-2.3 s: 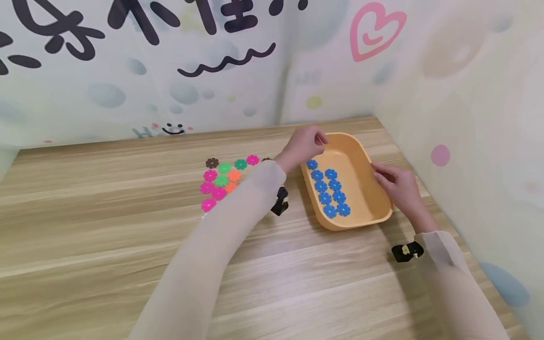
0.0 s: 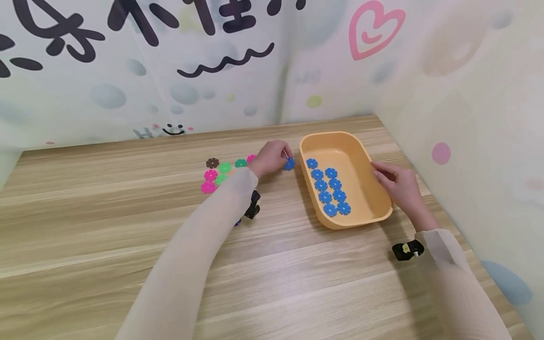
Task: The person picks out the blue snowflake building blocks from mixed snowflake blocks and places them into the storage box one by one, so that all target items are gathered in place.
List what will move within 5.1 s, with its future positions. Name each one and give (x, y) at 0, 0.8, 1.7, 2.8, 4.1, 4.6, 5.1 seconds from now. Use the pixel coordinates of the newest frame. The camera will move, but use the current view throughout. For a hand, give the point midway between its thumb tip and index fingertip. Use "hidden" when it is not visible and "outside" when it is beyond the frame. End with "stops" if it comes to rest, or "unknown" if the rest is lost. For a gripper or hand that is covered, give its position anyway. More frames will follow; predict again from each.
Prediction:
blue snowflake block: (289, 163) (307, 151) (325, 155) (327, 160) stops
left hand: (287, 158) (306, 146) (323, 150) (326, 155) (324, 155) (329, 144) (310, 139)

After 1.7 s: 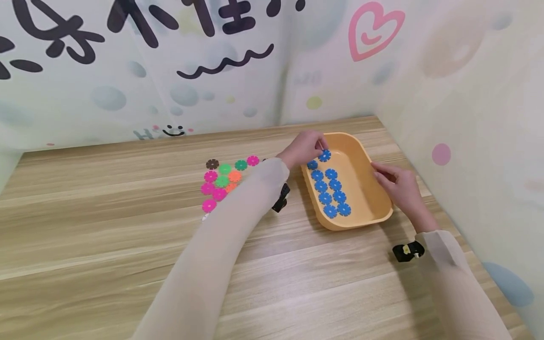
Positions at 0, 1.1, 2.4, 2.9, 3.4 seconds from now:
left hand: (323, 151) (326, 156) (325, 156) (329, 145) (310, 140)

